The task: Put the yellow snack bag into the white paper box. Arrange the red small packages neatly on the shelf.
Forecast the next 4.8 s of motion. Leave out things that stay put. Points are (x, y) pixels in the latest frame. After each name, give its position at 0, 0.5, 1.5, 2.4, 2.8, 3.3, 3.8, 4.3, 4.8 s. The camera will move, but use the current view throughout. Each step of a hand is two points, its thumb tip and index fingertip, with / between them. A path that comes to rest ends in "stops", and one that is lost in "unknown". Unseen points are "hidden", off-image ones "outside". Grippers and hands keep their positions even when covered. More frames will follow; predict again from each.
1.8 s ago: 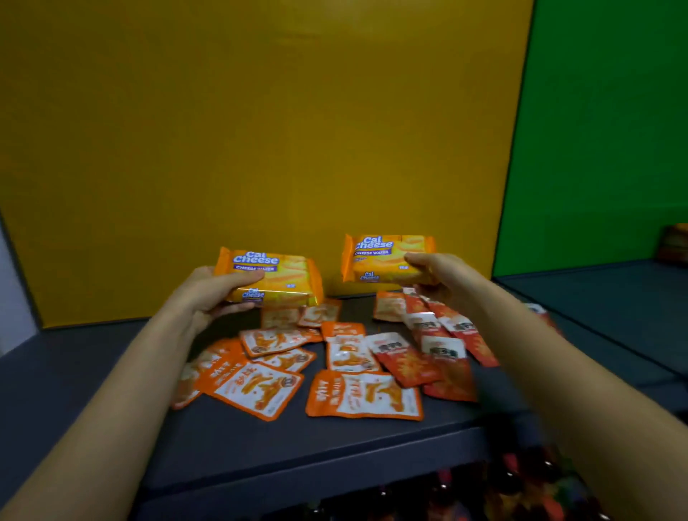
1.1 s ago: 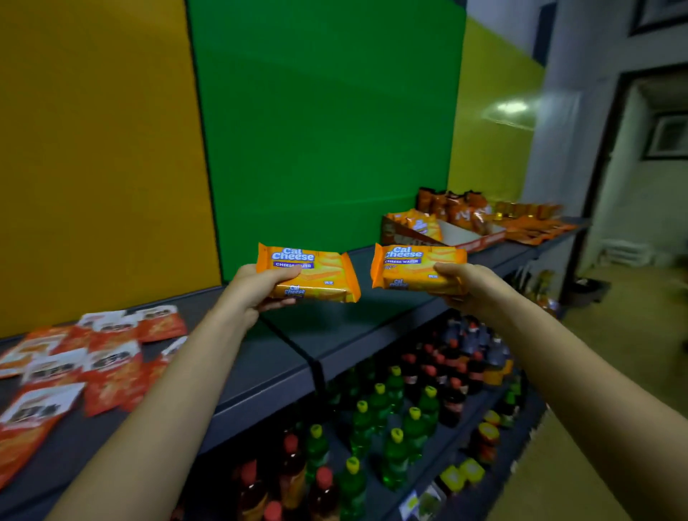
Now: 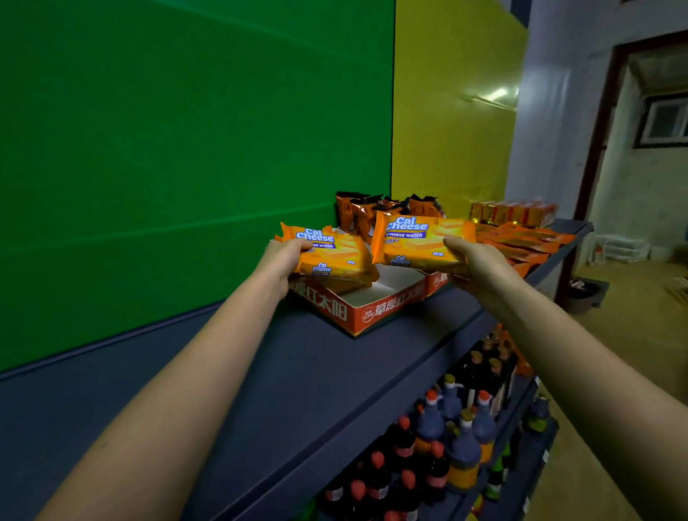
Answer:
yellow Cal Cheese wafer pack: (329, 255) (340, 258) (347, 242) hidden hidden hidden hidden hidden hidden
yellow Cal Cheese wafer pack: (423, 242) (391, 233) (351, 274) stops
left hand: (312, 242)/(308, 246) (337, 256)/(319, 251) (304, 268)/(290, 265) outside unknown
right hand: (443, 236)/(442, 242) (407, 226)/(405, 227) (374, 268)/(370, 249) (126, 401)/(109, 380) outside outside unknown

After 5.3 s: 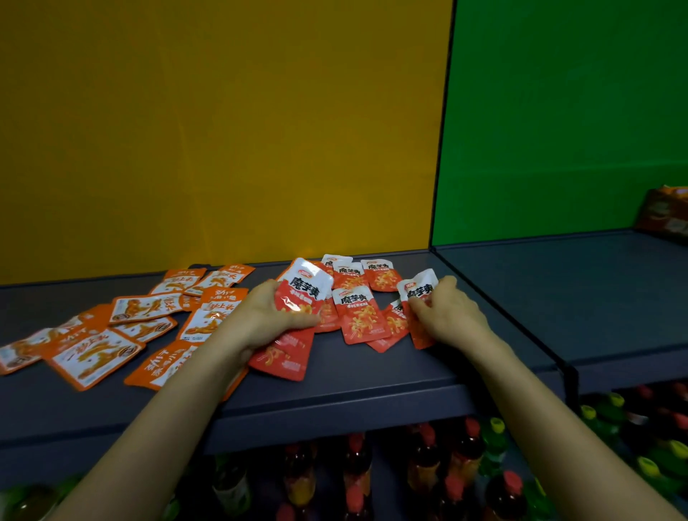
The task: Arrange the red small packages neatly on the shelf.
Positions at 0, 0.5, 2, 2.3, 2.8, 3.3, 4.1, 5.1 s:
red and white snack packet: (419, 306) (397, 314) (429, 287) (442, 286) (494, 303) (554, 269) (511, 254) (549, 251)
red and white snack packet: (390, 327) (390, 327) (417, 302) (428, 303) (477, 311) (552, 272) (527, 253) (574, 241)
red and white snack packet: (302, 292) (312, 294) (319, 259) (373, 316) (385, 306) (478, 241) (504, 227) (538, 227)
red and white snack packet: (283, 350) (300, 333) (295, 321) (369, 361) hidden hidden hidden hidden
red and white snack packet: (360, 314) (360, 314) (360, 314) (333, 366) (337, 352) (427, 290) (455, 274) (474, 280)
left hand: (324, 317)/(302, 296) (321, 298)/(280, 283) (329, 275)/(324, 269) (384, 329)/(365, 320) (384, 320)/(366, 305) (464, 253)/(451, 249) (478, 234)/(468, 232) (502, 236)/(491, 235)
right hand: (412, 292)/(437, 291) (387, 298)/(430, 285) (412, 272)/(439, 267) (427, 270)/(452, 266) (474, 285)/(494, 286) (533, 261)/(537, 263) (497, 244)/(505, 244) (529, 230)/(534, 232)

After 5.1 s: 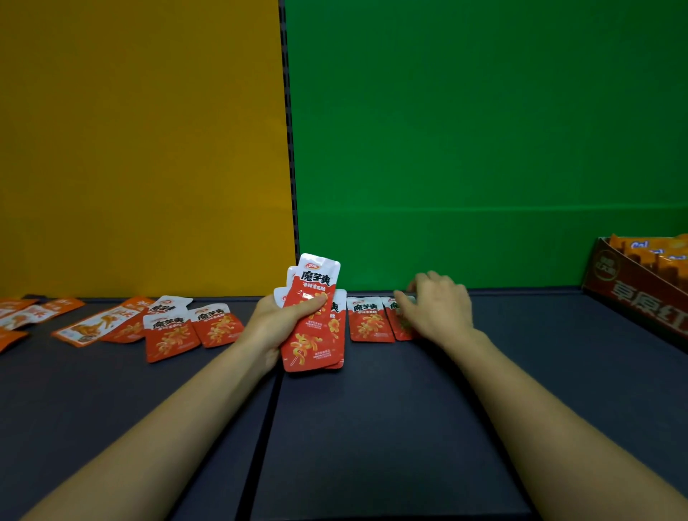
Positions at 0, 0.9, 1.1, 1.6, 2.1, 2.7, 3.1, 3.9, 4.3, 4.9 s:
red and white snack packet: (402, 318) (458, 314) (449, 314) stops
red and white snack packet: (312, 294) (322, 293) (328, 295) (369, 318) (386, 371) (379, 381) stops
red and white snack packet: hidden hidden hidden (345, 286) (309, 281) (351, 291) (400, 310) (484, 366) stops
red and white snack packet: (307, 346) (320, 351) (326, 353) (336, 369) (303, 336) (343, 361) (365, 366) (423, 364) (430, 371) (432, 371)
left hand: (328, 295)/(317, 292) (338, 296)/(336, 292) (337, 300)/(345, 300) (370, 323)/(364, 311) (317, 294)/(324, 296) (358, 319)/(364, 320) (385, 323)/(388, 321) (434, 328)/(403, 344) (437, 334)/(394, 333) (359, 307)/(336, 309)
right hand: (394, 286)/(413, 287) (463, 296)/(464, 309) (460, 298)/(464, 316) (369, 291)/(383, 322) (387, 336)/(416, 356) (391, 301)/(392, 335) (399, 286)/(407, 312) (483, 336)/(509, 364) (483, 338)/(518, 361) (479, 331)/(497, 343)

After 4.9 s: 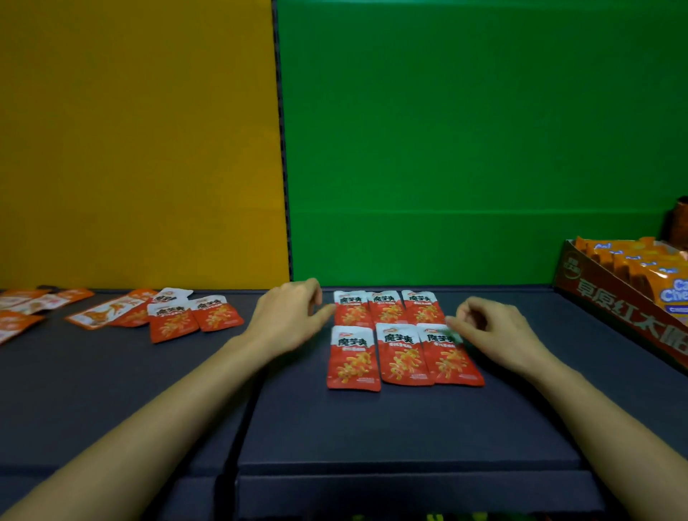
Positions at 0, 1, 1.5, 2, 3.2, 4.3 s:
red and white snack packet: (215, 313) (215, 313) (218, 309) (215, 310) (353, 402) (351, 421)
red and white snack packet: (172, 320) (172, 320) (172, 320) (165, 324) (242, 329) (461, 372)
red and white snack packet: (154, 305) (154, 305) (151, 300) (151, 316) (218, 320) (396, 369)
left hand: (338, 296)/(318, 298) (135, 307)/(143, 301) (165, 299)/(144, 294) (175, 321)/(168, 310) (250, 309)/(245, 288) (381, 341)/(387, 350)
right hand: (444, 319)/(459, 329) (191, 306)/(216, 294) (193, 319)/(229, 300) (186, 316)/(230, 304) (334, 392)/(350, 359) (477, 365)/(505, 413)

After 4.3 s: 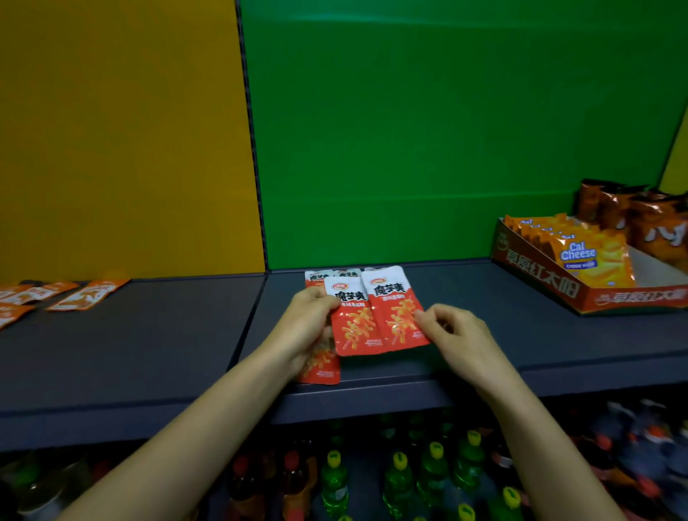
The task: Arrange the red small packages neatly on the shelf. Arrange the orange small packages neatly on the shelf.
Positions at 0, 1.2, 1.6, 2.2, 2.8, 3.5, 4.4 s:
red and white snack packet: (396, 308) (410, 343) (423, 340) stops
red and white snack packet: (353, 316) (365, 344) stops
orange and white snack packet: outside outside outside outside outside outside (24, 336)
left hand: (340, 295)/(344, 302) (326, 290)/(318, 282) (195, 306)/(191, 298) outside outside outside outside
right hand: (411, 306)/(430, 337) (422, 324)/(446, 334) (275, 301)/(276, 288) outside outside outside outside

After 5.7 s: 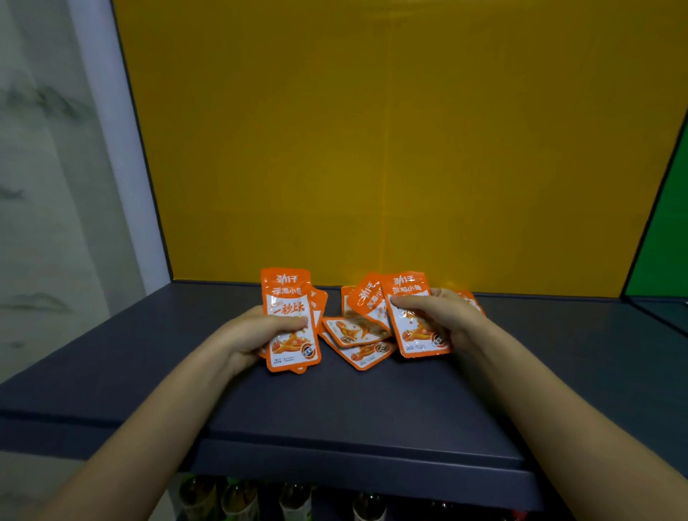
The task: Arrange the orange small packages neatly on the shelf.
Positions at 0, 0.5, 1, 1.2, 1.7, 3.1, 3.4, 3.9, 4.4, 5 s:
bunch of orange snack packets: (289, 320) (321, 314) (282, 322) (268, 325) (393, 305) outside outside outside outside outside
orange and white snack packet: (415, 314) (415, 327) (420, 330) (419, 331) (570, 349) outside outside outside outside outside
orange and white snack packet: (376, 302) (379, 314) (384, 316) (382, 314) (514, 310) outside outside outside outside outside
left hand: (308, 323)/(308, 316) (336, 323)/(338, 316) (296, 330)/(292, 315) (280, 329)/(281, 315) (406, 309)/(404, 300) outside outside outside outside outside
right hand: (388, 303)/(398, 306) (392, 308)/(399, 312) (396, 310)/(409, 319) (405, 307)/(416, 316) (553, 317)/(551, 326) outside outside outside outside outside

